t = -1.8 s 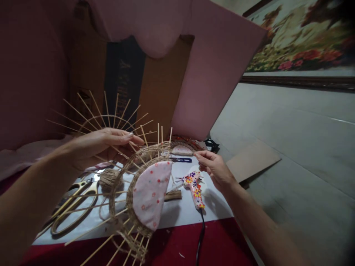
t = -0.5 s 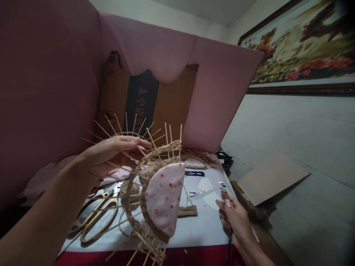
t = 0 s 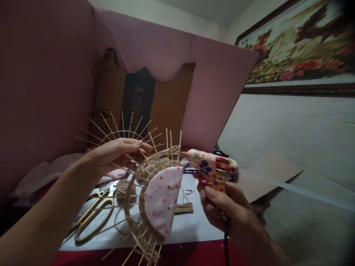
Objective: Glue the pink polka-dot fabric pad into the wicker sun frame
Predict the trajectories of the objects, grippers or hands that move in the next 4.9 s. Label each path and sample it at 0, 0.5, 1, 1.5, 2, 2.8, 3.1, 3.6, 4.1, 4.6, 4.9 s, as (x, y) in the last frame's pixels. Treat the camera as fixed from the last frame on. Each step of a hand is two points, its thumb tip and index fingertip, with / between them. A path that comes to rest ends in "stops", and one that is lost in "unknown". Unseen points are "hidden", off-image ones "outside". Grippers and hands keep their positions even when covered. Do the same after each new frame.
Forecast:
floral hot glue gun: (214, 170) (172, 161) stops
right hand: (203, 187)/(207, 199) (170, 172)/(175, 185) (169, 170)/(173, 182) (168, 169)/(172, 183) (168, 171)/(171, 182) (167, 172)/(169, 182) (167, 172)/(174, 182) (167, 173)/(175, 181) (165, 173)/(174, 183) stops

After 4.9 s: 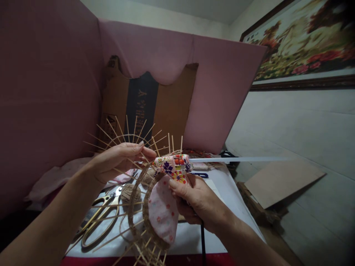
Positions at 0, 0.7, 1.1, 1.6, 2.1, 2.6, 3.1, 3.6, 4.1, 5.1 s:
right hand: (168, 178)/(178, 191) (168, 179)/(178, 190) (168, 178)/(179, 191) (170, 179)/(179, 190) (184, 169)/(175, 168) (195, 163)/(190, 152) (178, 170)/(174, 170) (170, 178)/(172, 178) stops

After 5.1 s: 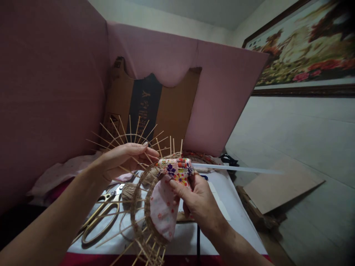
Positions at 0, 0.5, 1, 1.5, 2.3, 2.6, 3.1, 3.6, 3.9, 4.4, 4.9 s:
wicker sun frame with pink polka-dot pad: (155, 206) (155, 206) (155, 206) (156, 206) (156, 206) (155, 207) (155, 207) (156, 205) (156, 197) (157, 197) (155, 201)
floral hot glue gun: (177, 169) (177, 170) (177, 170) (178, 170) (178, 170) (178, 171) (177, 171) (191, 165) (212, 183) (215, 198) (212, 202)
right hand: (170, 179)/(172, 178) (172, 179)/(169, 171) (170, 177)/(171, 178) (171, 177)/(171, 181) (171, 179)/(173, 181) (173, 178)/(174, 177) (172, 179)/(173, 179) (187, 172)/(187, 177) (208, 178)/(208, 182) (211, 196)/(212, 199) (226, 208)/(224, 200)

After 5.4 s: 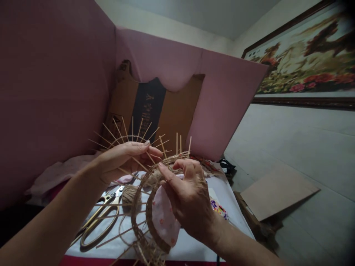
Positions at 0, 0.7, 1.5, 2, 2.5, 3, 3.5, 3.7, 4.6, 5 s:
right hand: (167, 182)/(159, 164) (151, 192)/(156, 164) (147, 189)/(155, 163) (148, 189)/(155, 163) (146, 189)/(154, 162) (166, 174)/(160, 158) (160, 180)/(156, 165) (161, 179)/(157, 165) (158, 176)/(156, 170) (157, 166)/(155, 173)

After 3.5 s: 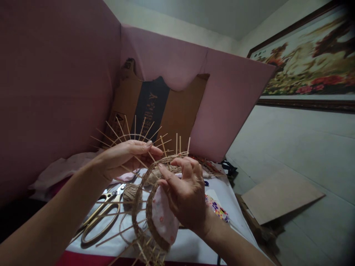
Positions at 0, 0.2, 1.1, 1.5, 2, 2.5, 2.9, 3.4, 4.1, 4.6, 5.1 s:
wicker sun frame with pink polka-dot pad: (156, 208) (156, 208) (157, 207) (158, 203) (158, 204) (158, 196) (158, 192) (157, 193) (156, 197) stops
floral hot glue gun: (215, 208) (215, 208) (215, 208) (215, 208) (215, 208) (215, 208) (219, 211) (221, 204) (196, 169) (191, 171) (192, 170)
right hand: (163, 180)/(159, 165) (164, 178)/(160, 164) (161, 176)/(159, 169) (160, 165)/(158, 172) (160, 169)/(160, 164) (225, 207)/(222, 218) (213, 220)/(222, 222) (218, 217)/(221, 211) (188, 182)/(181, 180) (189, 183)/(183, 181) (189, 182)/(184, 181)

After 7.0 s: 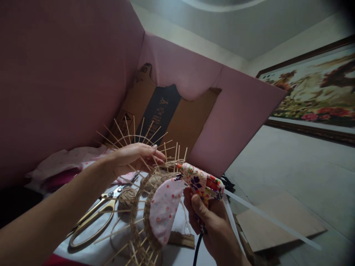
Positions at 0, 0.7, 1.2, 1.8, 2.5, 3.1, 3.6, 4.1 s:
floral hot glue gun: (202, 185) (187, 186) (186, 183) (185, 181) (184, 183) (184, 184) (186, 183) (185, 186)
right hand: (191, 193)/(186, 198) (179, 192)/(176, 197) (179, 191)/(177, 199) (176, 187)/(174, 192) (174, 189)/(172, 196) (174, 191)/(172, 194) (174, 191)/(172, 190) (175, 194)/(174, 199)

